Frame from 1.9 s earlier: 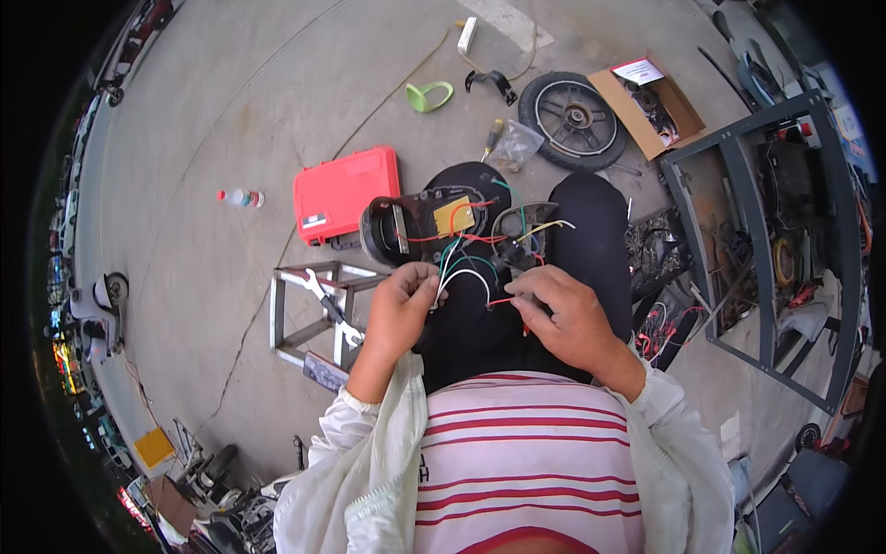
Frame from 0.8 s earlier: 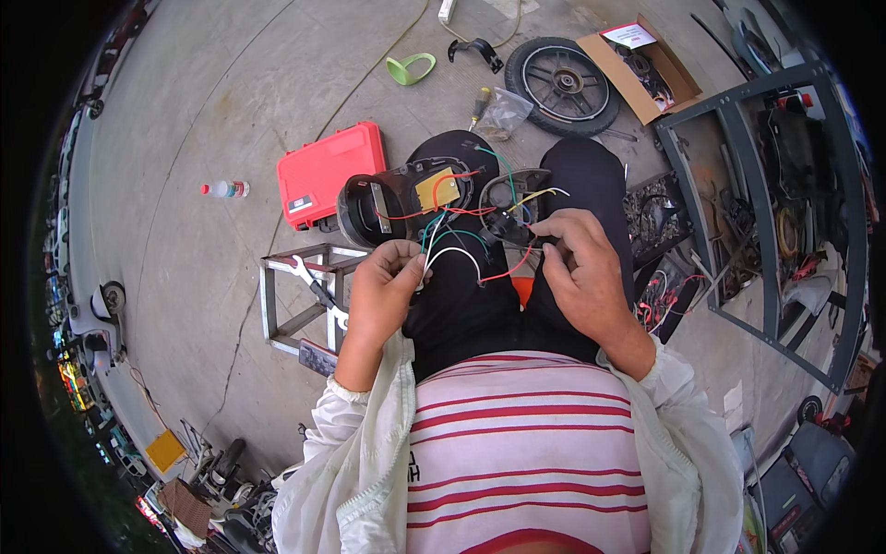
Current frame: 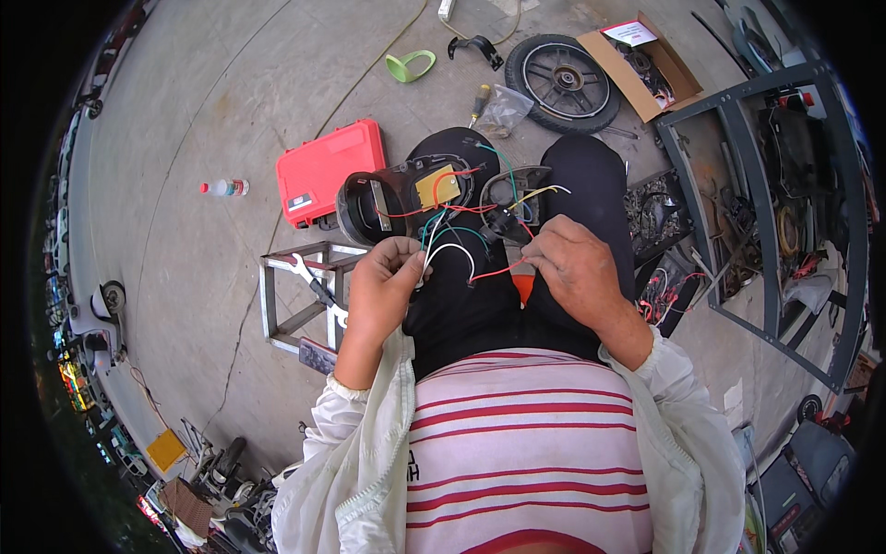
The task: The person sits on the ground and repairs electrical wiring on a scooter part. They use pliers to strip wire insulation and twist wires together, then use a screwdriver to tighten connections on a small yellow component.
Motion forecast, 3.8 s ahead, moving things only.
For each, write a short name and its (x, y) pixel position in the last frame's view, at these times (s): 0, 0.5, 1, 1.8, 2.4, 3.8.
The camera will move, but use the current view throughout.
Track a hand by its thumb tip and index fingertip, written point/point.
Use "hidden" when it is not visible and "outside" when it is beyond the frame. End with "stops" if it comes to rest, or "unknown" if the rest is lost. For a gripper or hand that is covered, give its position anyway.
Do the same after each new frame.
right hand: (536, 258)/(533, 253) (538, 253)/(530, 244) (539, 251)/(530, 218) stops

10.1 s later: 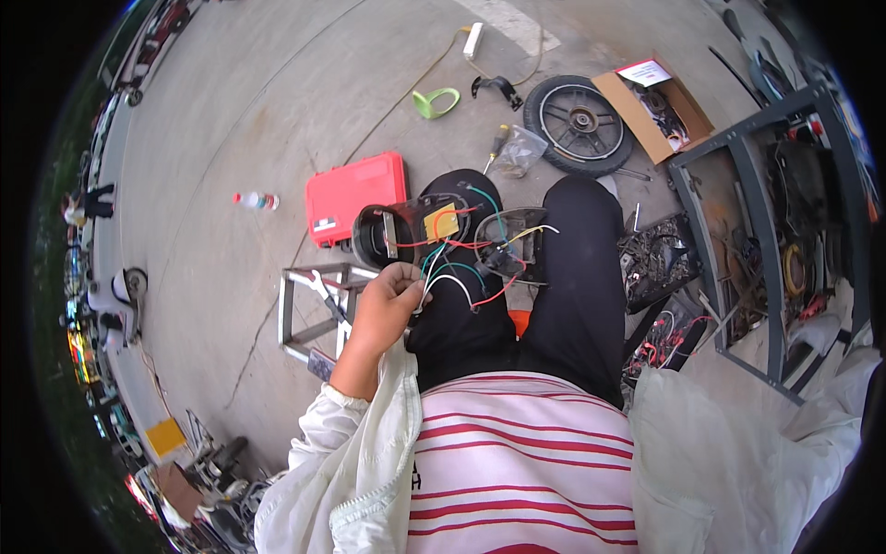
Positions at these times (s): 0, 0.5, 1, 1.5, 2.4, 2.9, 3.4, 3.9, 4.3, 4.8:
scissors with orange and yellow handles: hidden (824, 210) (494, 310) (490, 318) (489, 323) stops
left hand: (419, 284)/(420, 282) (423, 289)/(424, 277) (425, 298)/(430, 291) (425, 294)/(428, 289) (420, 296)/(427, 289) (424, 296)/(430, 295) (427, 296)/(432, 296) stops

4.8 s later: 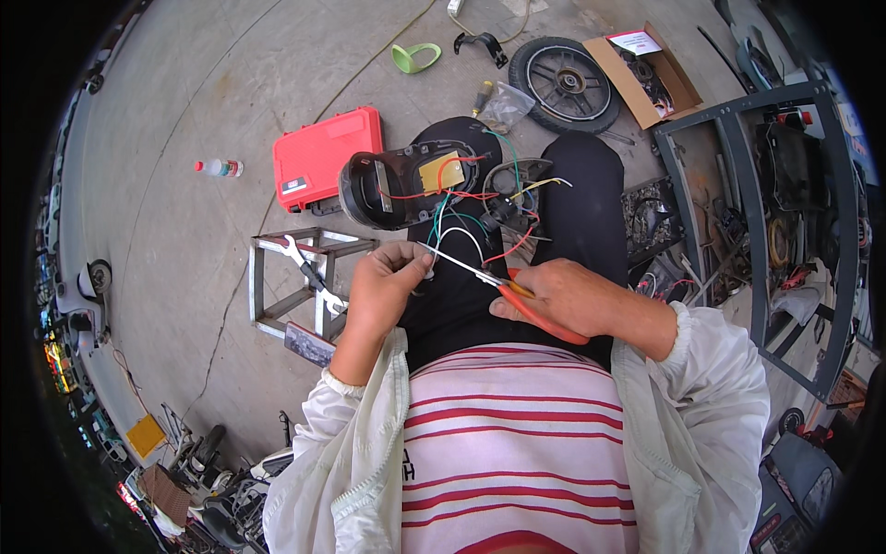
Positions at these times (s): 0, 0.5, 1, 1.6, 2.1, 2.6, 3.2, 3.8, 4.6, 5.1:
scissors with orange and yellow handles: (504, 284) (551, 249) (557, 218) (534, 228) (534, 227) (533, 229) (539, 221) (839, 195) (859, 224) (860, 296)
left hand: (429, 256)/(432, 260) (425, 242)/(419, 229) (449, 184)/(447, 183) (458, 186)/(459, 185) (456, 184)/(460, 182) (456, 183)/(461, 182) (456, 186)/(460, 187) (441, 180)/(442, 186) (455, 184)/(457, 183) (470, 187)/(471, 184)
right hand: (496, 312)/(531, 303) (541, 274)/(569, 284) (543, 258)/(588, 236) (521, 263)/(573, 245) (523, 261)/(569, 245) (516, 263)/(566, 247) (534, 227)/(562, 271) (823, 197)/(823, 211) (858, 215)/(862, 217) (494, 194)/(487, 172)

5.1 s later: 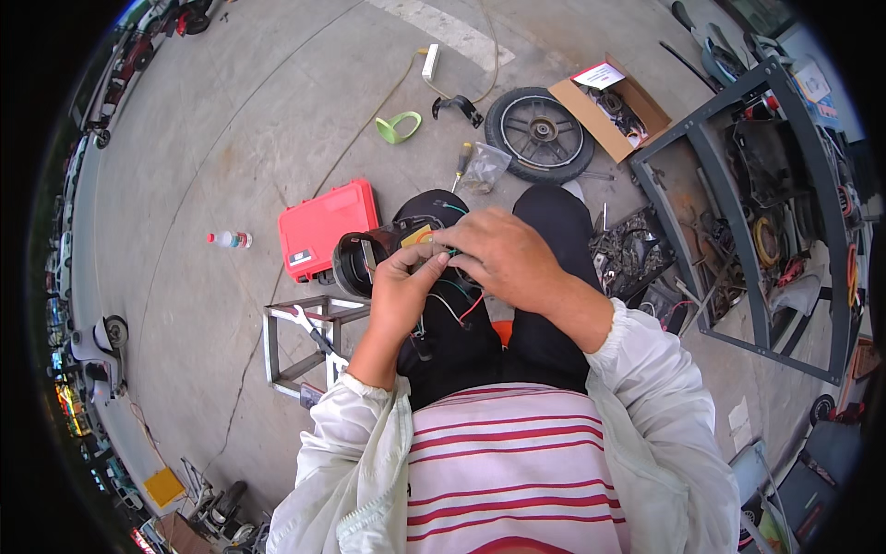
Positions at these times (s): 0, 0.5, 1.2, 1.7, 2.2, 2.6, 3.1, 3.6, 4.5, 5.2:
scissors with orange and yellow handles: (853, 274) (853, 274) (853, 274) (853, 274) (857, 270) (853, 242) (565, 307) (547, 309) (541, 311) (552, 302)
left hand: (443, 256)/(445, 252) (439, 262)/(444, 246) (454, 264)/(453, 249) (464, 267)/(461, 261) (474, 253)/(471, 245) (481, 255)/(479, 252) (488, 257)/(486, 259) stops
right hand: (459, 261)/(451, 243) (499, 272)/(496, 251) (477, 252)/(482, 249) (637, 193)/(642, 186) (861, 283)/(862, 284) (846, 254)/(841, 256) (554, 335)/(586, 321) (535, 330)/(571, 322) (527, 334)/(567, 327) (552, 301)/(577, 344)

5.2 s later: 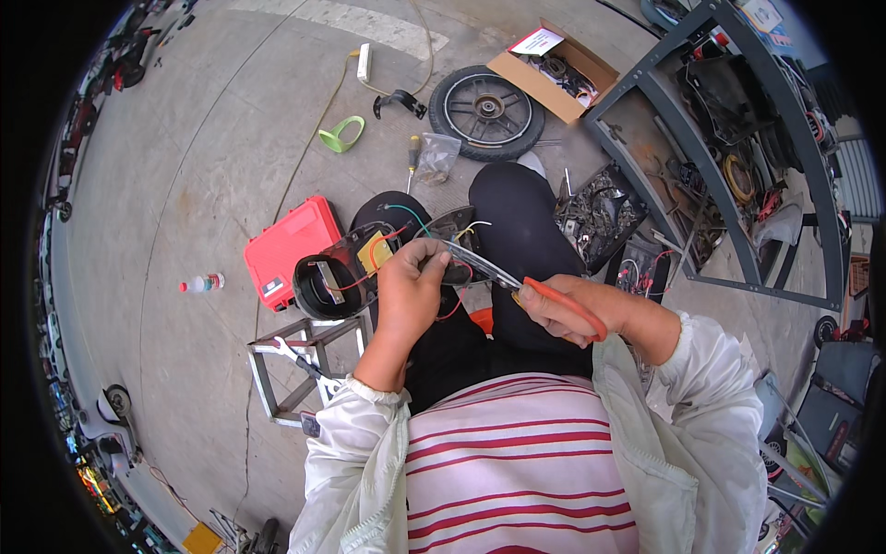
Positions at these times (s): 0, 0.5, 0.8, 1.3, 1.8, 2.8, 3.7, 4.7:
right hand: (521, 285)/(559, 324) (509, 320)/(550, 304) (497, 323)/(543, 300) (501, 306)/(530, 322) (527, 273)/(554, 322) (503, 324)/(546, 305) (500, 320)/(543, 300) (510, 320)/(551, 319)

